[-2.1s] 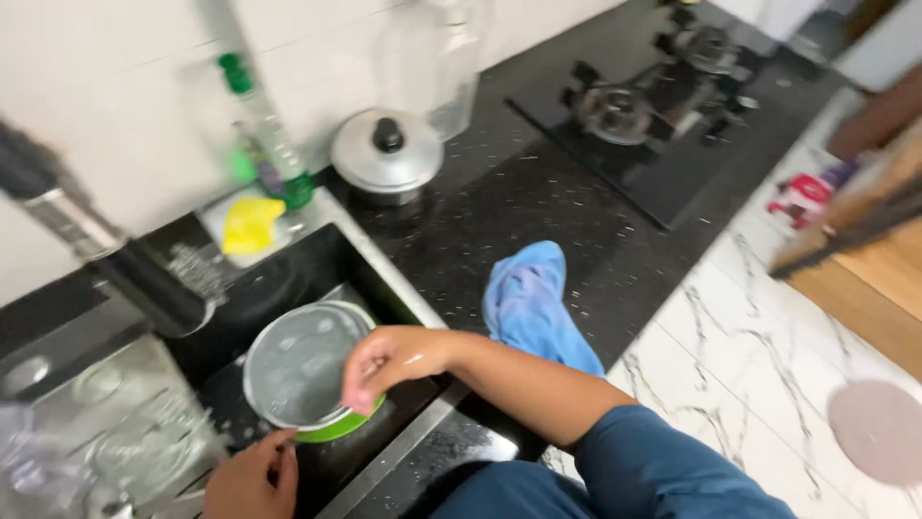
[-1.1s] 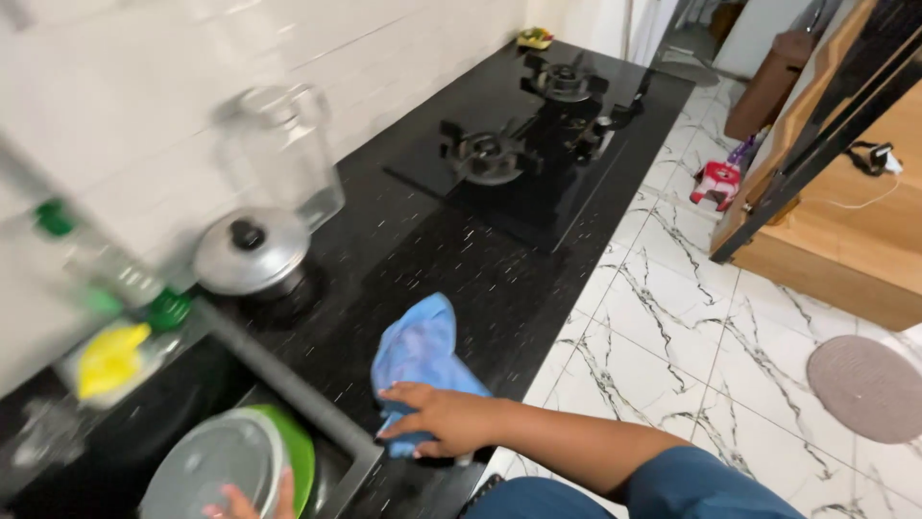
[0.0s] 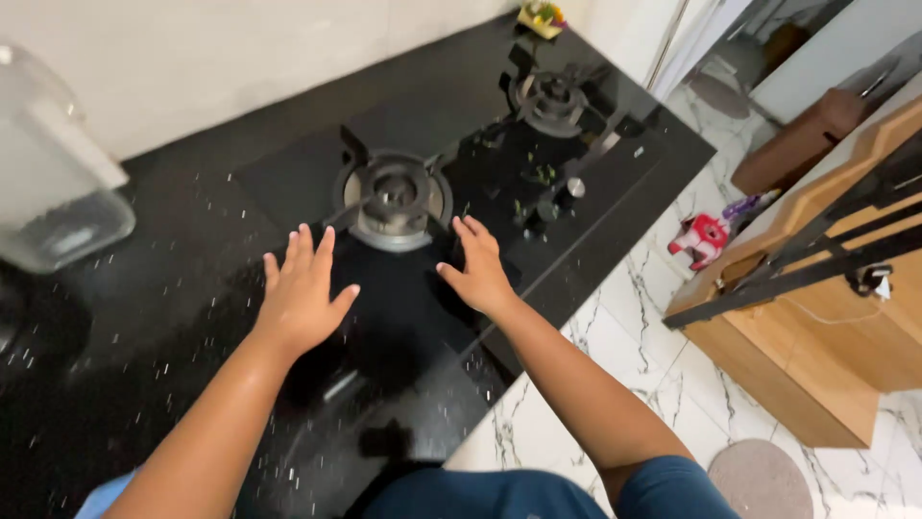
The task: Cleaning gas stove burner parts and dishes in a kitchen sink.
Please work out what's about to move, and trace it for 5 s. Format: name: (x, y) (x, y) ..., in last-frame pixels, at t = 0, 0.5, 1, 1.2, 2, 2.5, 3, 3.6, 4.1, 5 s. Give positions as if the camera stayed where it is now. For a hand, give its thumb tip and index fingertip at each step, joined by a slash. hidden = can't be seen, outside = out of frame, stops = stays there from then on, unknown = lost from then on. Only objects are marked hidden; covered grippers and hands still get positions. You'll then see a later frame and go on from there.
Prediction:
black burner grate: (393, 193) (394, 195) (396, 295) (375, 384) outside outside outside outside outside outside
left hand: (354, 290)/(328, 230) (354, 225)/(356, 207) (351, 368)/(357, 333) outside/(254, 502) outside outside outside outside outside outside
right hand: (441, 268)/(454, 220) (429, 232)/(429, 220) (455, 340)/(459, 328) (449, 431)/(450, 420) outside outside outside outside outside outside

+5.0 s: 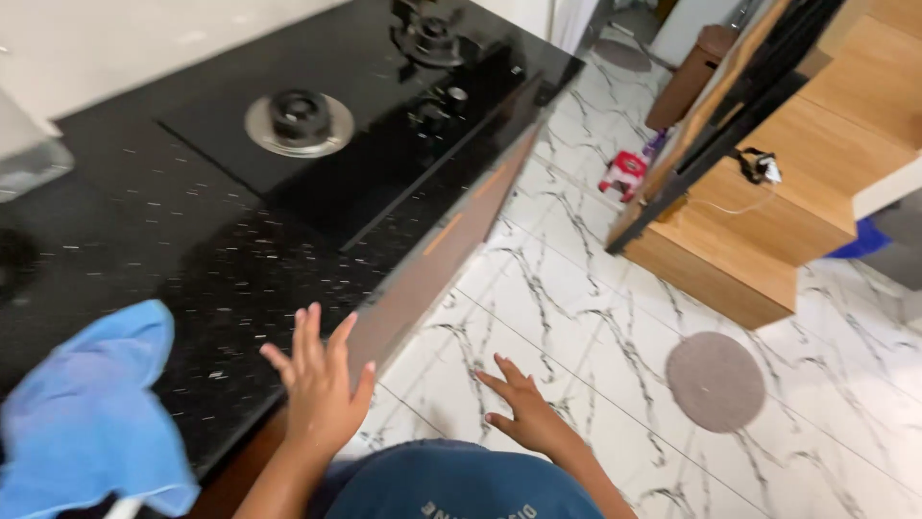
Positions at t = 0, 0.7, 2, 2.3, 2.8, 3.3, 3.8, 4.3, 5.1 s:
black burner grate: (432, 35) (432, 35) (434, 25) (441, 9) (440, 5) (403, 157) (359, 387) outside outside
left hand: (368, 366)/(346, 316) (475, 188)/(463, 151) (477, 111)/(454, 96) (475, 112)/(451, 94) (481, 118)/(462, 99) (486, 266)/(467, 276) (520, 445)/(523, 496) outside outside
right hand: (487, 421)/(473, 374) (550, 258)/(536, 225) (453, 51)/(449, 47) (463, 44)/(460, 38) (476, 43)/(476, 39) (453, 152)/(452, 150) (400, 317)/(395, 322) outside outside

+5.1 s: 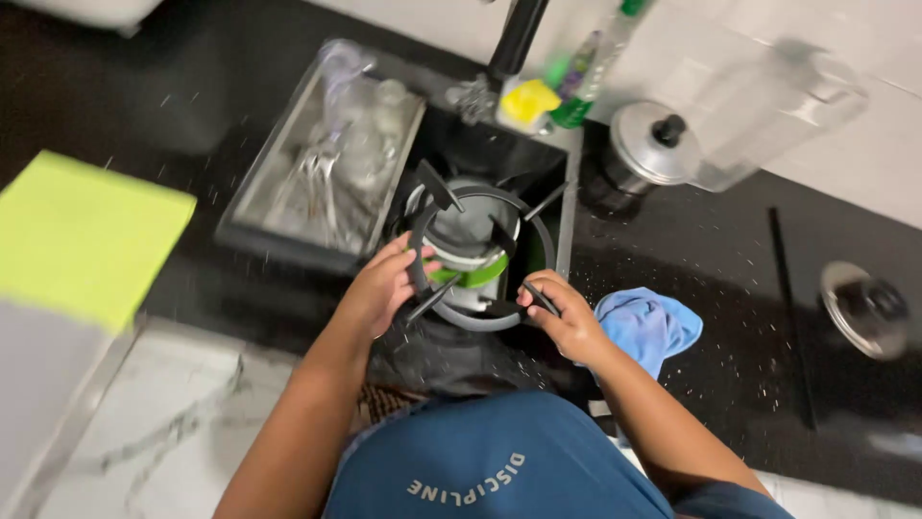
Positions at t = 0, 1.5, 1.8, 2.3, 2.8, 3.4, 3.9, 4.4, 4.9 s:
black burner grate: (483, 258) (468, 222) (472, 218) (477, 213) (453, 216) (448, 212) (453, 210) (452, 209) (447, 204)
yellow sponge: (529, 99) (519, 93) (524, 102) (550, 72) (479, 174) (463, 168) (469, 187) (469, 191) (469, 180)
left hand: (409, 251)/(414, 236) (442, 210)/(442, 229) (440, 209)/(455, 218) (441, 207)/(445, 229) (431, 203)/(435, 222) (433, 205)/(437, 220) (437, 207)/(436, 229) stops
right hand: (530, 313)/(525, 303) (522, 114)/(529, 84) (532, 108)/(529, 98) (562, 87)/(565, 69) (488, 184)/(498, 153) (463, 186)/(477, 166) (462, 196)/(485, 182) (461, 196)/(482, 184) (456, 183)/(476, 177)

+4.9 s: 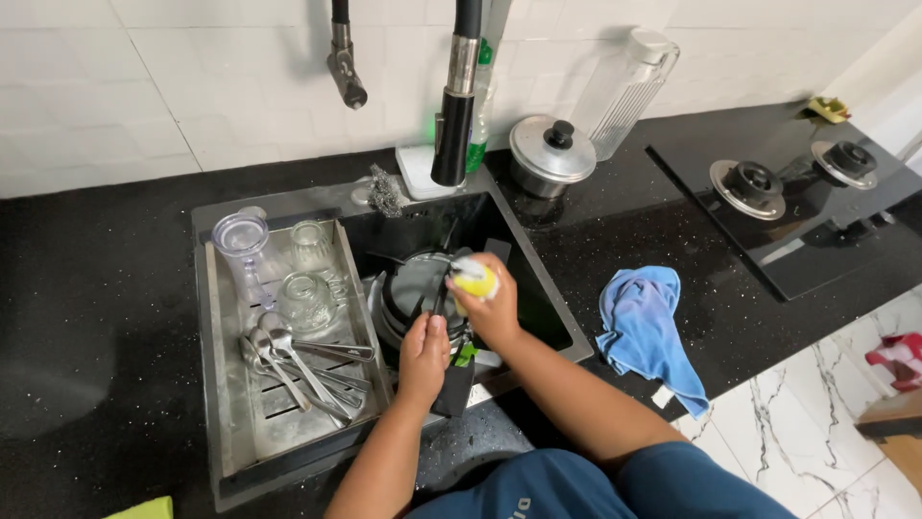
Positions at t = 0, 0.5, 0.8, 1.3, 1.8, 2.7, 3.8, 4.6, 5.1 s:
black burner grate: (447, 304) (447, 305) (449, 307) (449, 306) (453, 307) (462, 305) (468, 303) (471, 311) (463, 310)
yellow sponge: (474, 280) (471, 266) (480, 285) (480, 273) (486, 277) (495, 289) (521, 307) (463, 291) (464, 286)
right hand: (450, 284)/(465, 267) (446, 271)/(464, 254) (452, 285)/(468, 269) (452, 278)/(469, 263) (456, 279)/(473, 263) (474, 292)/(479, 274) (494, 319)/(499, 282) (466, 288)/(466, 281) (457, 291)/(456, 280)

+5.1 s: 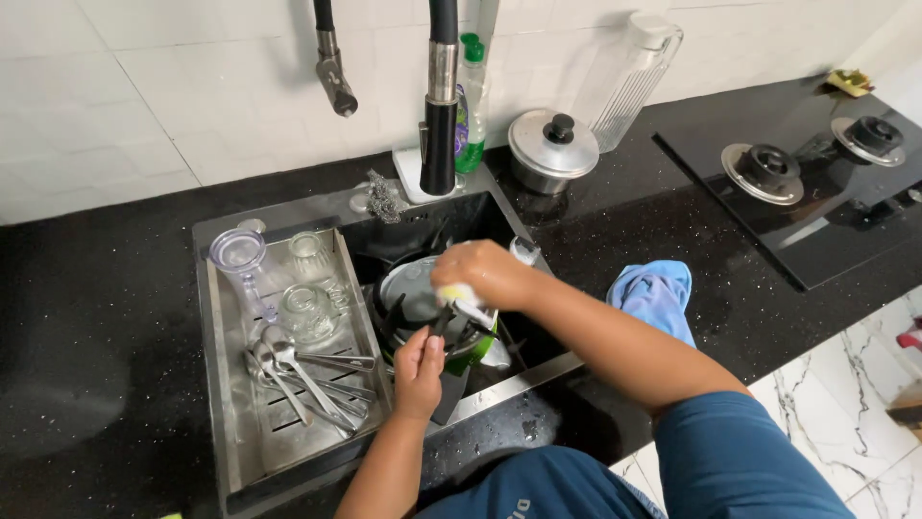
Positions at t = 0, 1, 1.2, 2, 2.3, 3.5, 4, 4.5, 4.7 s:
black burner grate: (457, 317) (458, 302) (458, 303) (466, 298) (463, 297) (503, 309) (512, 312) (490, 310) (492, 313)
yellow sponge: (455, 294) (496, 241) (504, 232) (503, 223) (493, 255) (540, 248) (535, 247) (518, 284) (519, 267)
left hand: (437, 336)/(446, 349) (430, 336)/(442, 340) (425, 336)/(439, 344) (435, 334)/(448, 347) (432, 334)/(445, 346) (469, 350)/(473, 359) (496, 326)/(513, 312) (464, 294)/(479, 316) (464, 298)/(481, 320)
right hand: (449, 299)/(447, 288) (502, 257)/(484, 230) (501, 249)/(500, 203) (503, 238)/(499, 221) (498, 266)/(498, 237) (541, 241)/(525, 244) (524, 252)/(525, 232) (509, 290)/(509, 260) (512, 282)/(509, 252)

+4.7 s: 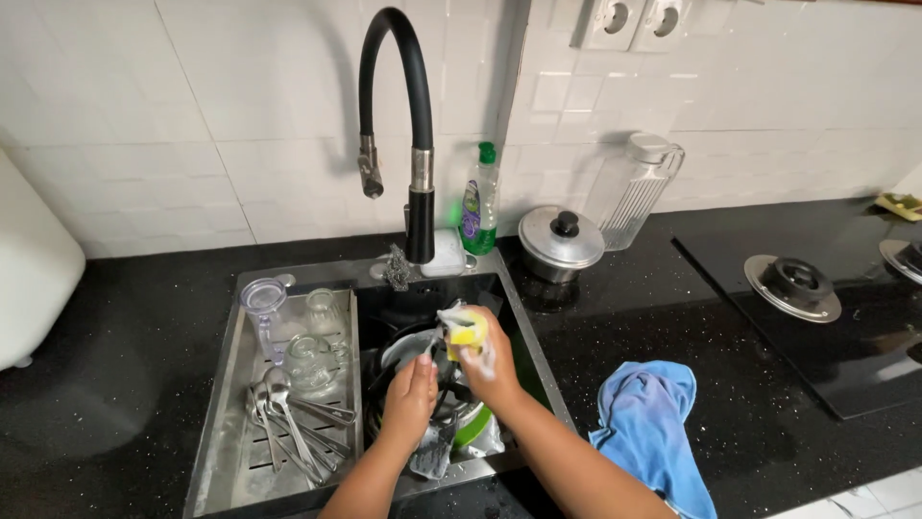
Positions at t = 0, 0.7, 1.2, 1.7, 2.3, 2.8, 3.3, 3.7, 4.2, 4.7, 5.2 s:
black burner grate: (447, 375) (453, 366) (456, 363) (458, 356) (470, 366) (468, 364) (463, 366) (458, 349) (452, 350) stops
yellow sponge: (465, 332) (477, 365) (478, 376) (489, 362) (496, 332) (485, 340) (474, 347) (499, 309) (484, 312) (499, 299) (514, 304)
left hand: (422, 357)/(437, 381) (433, 368)/(441, 388) (436, 374)/(444, 376) (433, 370)/(441, 376) (451, 380)/(451, 387) (446, 379)/(445, 391) (442, 378)/(441, 390) (428, 371)/(438, 376) (426, 372)/(431, 391) (431, 376)/(440, 388) (425, 375)/(431, 399)
right hand: (458, 344)/(456, 317) (460, 366)/(469, 342) (460, 373)/(470, 352) (483, 376)/(479, 346) (488, 345)/(483, 334) (479, 347)/(474, 334) (470, 348)/(467, 332) (502, 319)/(489, 302) (488, 325)/(486, 287) (498, 318)/(501, 279) (509, 310)/(509, 287)

